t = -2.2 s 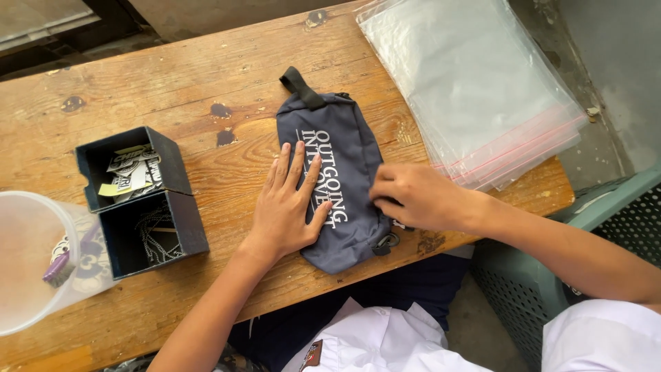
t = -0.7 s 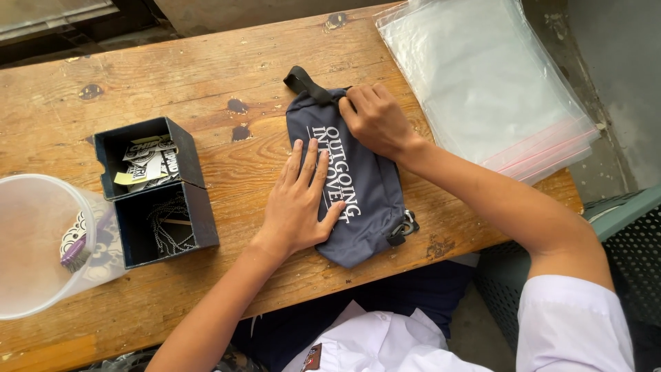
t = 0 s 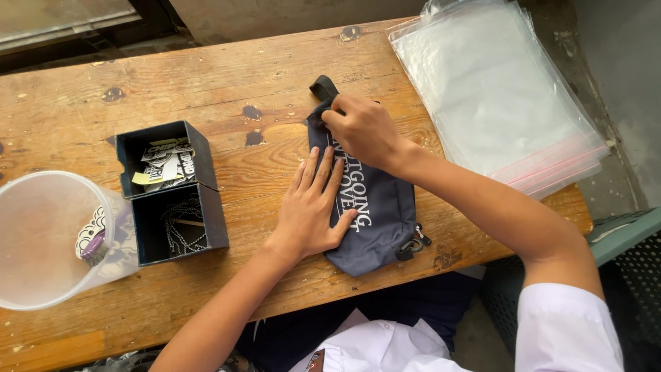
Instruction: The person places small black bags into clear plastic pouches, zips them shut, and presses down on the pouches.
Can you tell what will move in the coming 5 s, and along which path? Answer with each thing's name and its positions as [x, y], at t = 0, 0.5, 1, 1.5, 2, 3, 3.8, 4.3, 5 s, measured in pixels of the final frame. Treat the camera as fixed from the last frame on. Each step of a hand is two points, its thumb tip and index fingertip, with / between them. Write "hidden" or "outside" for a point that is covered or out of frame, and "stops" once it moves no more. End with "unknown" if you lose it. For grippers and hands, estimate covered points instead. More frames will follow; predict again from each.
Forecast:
small black cloth: [326, 118] [329, 99] [322, 93] [333, 100] [339, 136] [352, 224] [358, 282] [416, 247] [394, 274]
left hand: [357, 213]/[342, 159] [356, 212]/[342, 159] [357, 211]/[344, 158] [358, 214]/[344, 159] [359, 212]/[343, 158] [338, 202]/[339, 156] stops
right hand: [331, 119]/[328, 118] [336, 95]/[342, 96] [326, 94]/[323, 91] [344, 102]/[341, 94] [343, 115]/[342, 107] [361, 234]/[354, 228] [373, 277]/[361, 282] [418, 231]/[406, 229] [408, 290]/[400, 276]

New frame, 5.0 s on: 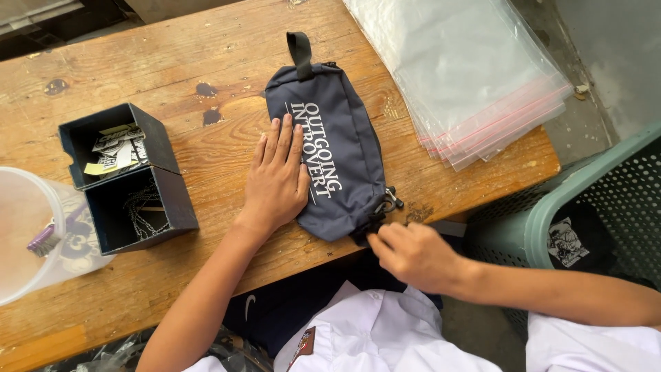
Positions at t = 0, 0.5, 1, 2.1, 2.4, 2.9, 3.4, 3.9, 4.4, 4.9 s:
small black cloth: [362, 235] [374, 254] [322, 212] [357, 172] [366, 161] [312, 120] [317, 136] [318, 125] [297, 106] [271, 65]
left hand: [304, 168]/[302, 126] [304, 168]/[302, 126] [302, 168]/[298, 126] [306, 170]/[304, 127] [307, 170]/[306, 126] [305, 170]/[300, 126] [304, 172]/[300, 126] [305, 170]/[299, 124] [307, 173]/[296, 127] [305, 168]/[287, 121]
right hand: [377, 248]/[369, 236] [381, 248]/[374, 239] [343, 218]/[332, 220] [381, 143]/[377, 138] [371, 170]/[370, 164] [323, 117]/[322, 112] [328, 139]/[328, 129] [328, 130]/[327, 123] [302, 106]/[297, 93] [276, 69]/[277, 64]

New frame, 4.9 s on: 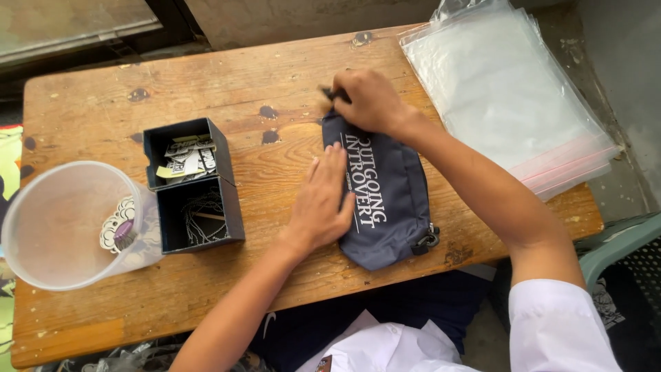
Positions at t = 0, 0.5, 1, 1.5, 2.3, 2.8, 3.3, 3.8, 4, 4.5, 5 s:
navy zip bag with white lettering: [378, 184] [377, 180] [365, 160] [360, 163] [370, 156] [365, 156] [368, 164] [362, 155] [362, 156] [354, 152] [360, 160]
small black cloth: [333, 95] [361, 291] [437, 159] [434, 187] [429, 156] [426, 137] [419, 136] [380, 206] [385, 187] [364, 208] [389, 172]
left hand: [354, 194]/[344, 148] [350, 181]/[352, 154] [347, 206]/[344, 172] [350, 180]/[337, 186] [362, 175]/[363, 191] [357, 172]/[359, 192] [362, 181]/[365, 200] [354, 172]/[358, 191] [353, 171]/[357, 190] [346, 167]/[350, 185] [351, 176]/[354, 195]
right hand: [336, 99]/[338, 95] [382, 294]/[375, 290] [432, 166]/[440, 154] [427, 205]/[431, 177] [379, 228]/[365, 200] [416, 136]/[419, 125] [419, 128]/[429, 127] [381, 187]/[375, 180] [386, 182]/[380, 174] [375, 213]/[363, 209] [393, 167]/[389, 163]

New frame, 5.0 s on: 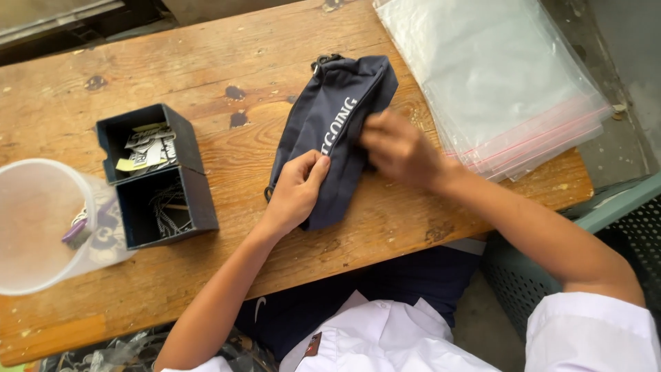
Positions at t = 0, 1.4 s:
small black cloth: [362, 150] [382, 211]
left hand: [324, 157]/[328, 177] [324, 169]/[323, 192]
right hand: [367, 145]/[361, 140] [374, 198]/[357, 196]

